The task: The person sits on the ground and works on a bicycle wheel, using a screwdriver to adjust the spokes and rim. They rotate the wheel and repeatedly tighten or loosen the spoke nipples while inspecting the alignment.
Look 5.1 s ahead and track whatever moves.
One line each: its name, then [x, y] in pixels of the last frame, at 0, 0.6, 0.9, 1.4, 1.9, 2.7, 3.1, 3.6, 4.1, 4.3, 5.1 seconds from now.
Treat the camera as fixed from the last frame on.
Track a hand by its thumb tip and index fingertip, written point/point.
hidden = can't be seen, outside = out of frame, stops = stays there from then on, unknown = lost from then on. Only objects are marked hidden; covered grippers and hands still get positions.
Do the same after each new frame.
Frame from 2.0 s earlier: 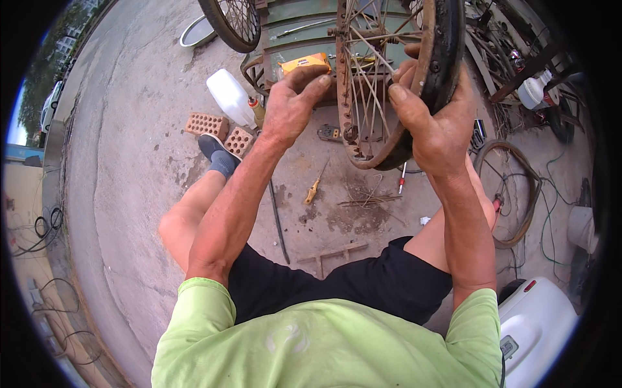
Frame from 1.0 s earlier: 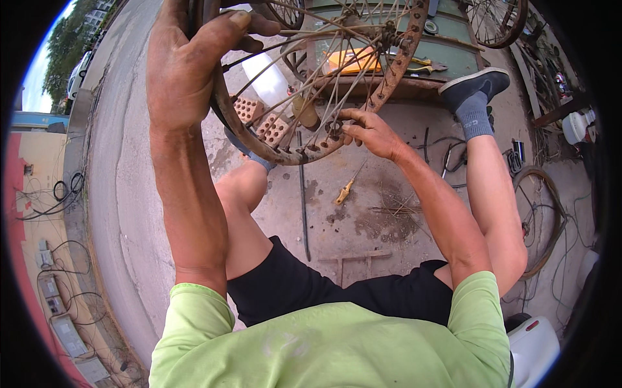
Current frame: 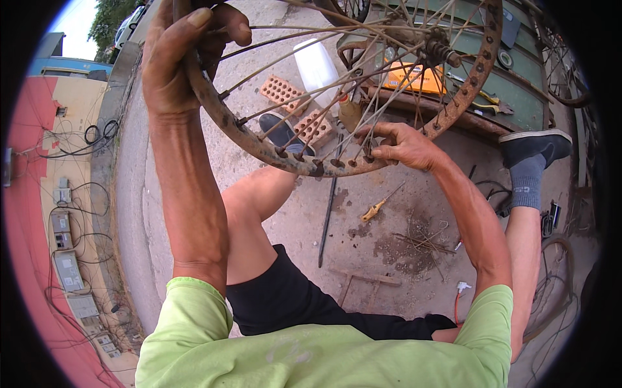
rusty spoked bicycle wheel: [394, 41] [394, 42] [400, 40] [400, 37] [388, 43] [344, 88] [373, 70] [354, 88] [343, 112] [368, 108] [352, 119]
small round metal spoke wrench: [370, 146] [372, 147] [374, 146] [374, 150] [386, 146] [390, 153] [390, 154] [394, 163] [395, 152] [394, 150] [397, 157]
left hand: [194, 19]/outside [194, 12]/outside [200, 9]/outside [195, 10]/outside [208, 7]/outside [215, 34]/outside [226, 4]/outside [228, 9]/outside [233, 34]/outside [302, 17]/outside [222, 69]/outside
right hand: [372, 153]/[358, 134] [376, 155]/[362, 141] [374, 155]/[362, 139] [378, 159]/[359, 142] [369, 155]/[375, 148] [377, 167]/[367, 141] [372, 161]/[385, 154] [396, 168]/[385, 156] [379, 159]/[388, 146] [379, 159]/[380, 148] [390, 169]/[387, 153]

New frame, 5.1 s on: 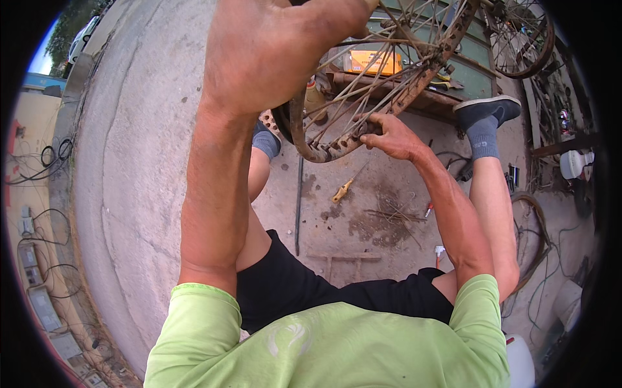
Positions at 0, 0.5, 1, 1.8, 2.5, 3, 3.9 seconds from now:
rusty spoked bicycle wheel: [398, 41] [415, 49] [397, 35] [391, 36] stops
small round metal spoke wrench: [367, 129] [357, 118] [364, 123] [363, 125] stops
left hand: outside [426, 28]/outside outside outside outside outside outside
right hand: [363, 138]/[356, 127] [346, 123]/[349, 111] [352, 136]/[353, 126] [351, 135]/[358, 125] [350, 132]/[361, 123] [353, 138]/[361, 124] [355, 135]/[355, 124]

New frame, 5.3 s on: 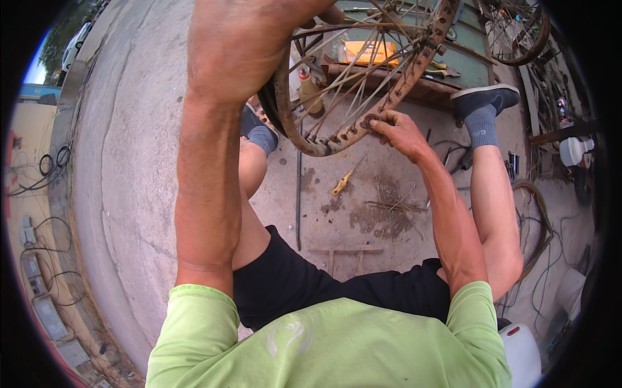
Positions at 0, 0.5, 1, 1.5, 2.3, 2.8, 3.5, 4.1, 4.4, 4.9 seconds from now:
rusty spoked bicycle wheel: [391, 29] [381, 35] [368, 40] [363, 40] [343, 42] [327, 52] [323, 39] [337, 47] [341, 50] [341, 51]
small round metal spoke wrench: [371, 121] [372, 127] [370, 127] [370, 127] [364, 127] [365, 125] [352, 134] [362, 131] [364, 130] [360, 136]
right hand: [371, 123]/[373, 128] [358, 128]/[363, 122] [352, 128]/[361, 119] [356, 132]/[360, 116] [345, 127]/[356, 117] [347, 125]/[359, 124] [354, 132]/[345, 125] [352, 130]/[361, 134] [358, 124]/[361, 133] [353, 128]/[357, 137]

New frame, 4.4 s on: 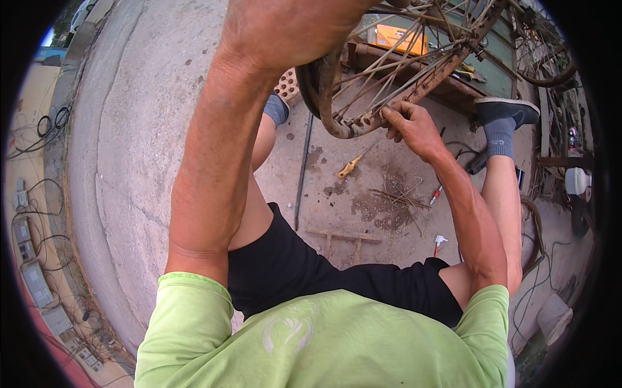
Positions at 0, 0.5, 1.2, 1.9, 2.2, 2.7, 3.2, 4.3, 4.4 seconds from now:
rusty spoked bicycle wheel: [426, 24] [418, 26] [424, 29] [419, 27] [412, 27] [420, 27] [406, 19] [411, 0] [411, 1]
right hand: [383, 110]/[383, 119] [378, 112]/[379, 123] [374, 114]/[377, 121] [380, 122]/[371, 103] [387, 124]/[372, 105] [393, 125]/[380, 106] [385, 128]/[367, 108] [383, 126]/[373, 103] [384, 127]/[374, 105]

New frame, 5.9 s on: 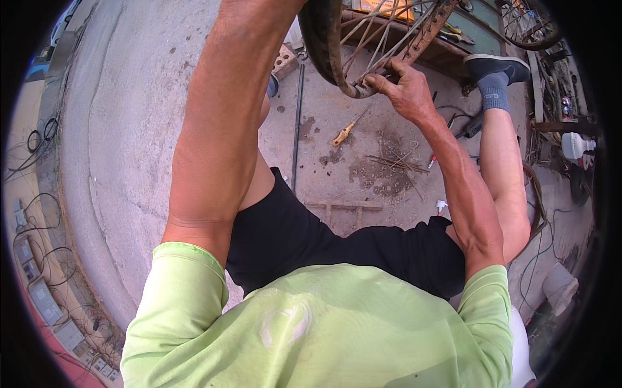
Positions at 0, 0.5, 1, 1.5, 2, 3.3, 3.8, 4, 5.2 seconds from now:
rusty spoked bicycle wheel: [398, 8] outside outside outside outside outside outside outside outside
small round metal spoke wrench: [385, 75] [389, 86] [387, 80] [390, 79] [389, 78] [379, 78] [387, 78] [388, 80] [391, 88]
right hand: [368, 77]/[379, 73] [382, 97]/[381, 73] [377, 90]/[380, 67] [380, 83]/[376, 66] [382, 82]/[379, 66] [380, 82]/[375, 68] [373, 80]/[379, 71] [372, 81]/[384, 76] [384, 90]/[391, 77]

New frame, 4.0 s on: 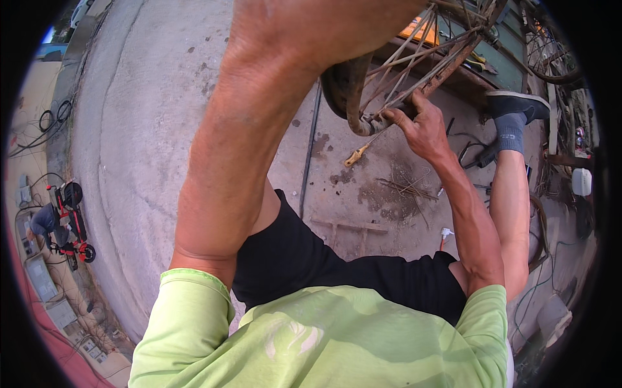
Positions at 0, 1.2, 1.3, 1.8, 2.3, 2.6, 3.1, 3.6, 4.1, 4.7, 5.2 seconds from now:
rusty spoked bicycle wheel: [437, 19] [460, 20] [458, 17] [437, 5] [445, 8] [454, 15] [448, 13] [447, 15] [453, 18] [444, 18] [441, 15]
small round metal spoke wrench: [404, 110] [407, 119] [406, 117] [421, 110] [392, 114] stops
right hand: [388, 110]/[400, 104] [400, 120]/[407, 107] [398, 121]/[404, 107] [430, 111]/[425, 101] [393, 120]/[390, 104] [396, 122]/[394, 105] [397, 119]/[393, 105] [401, 119]/[397, 104] [398, 120]/[393, 101] [394, 110]/[392, 103] [395, 110]/[386, 99]

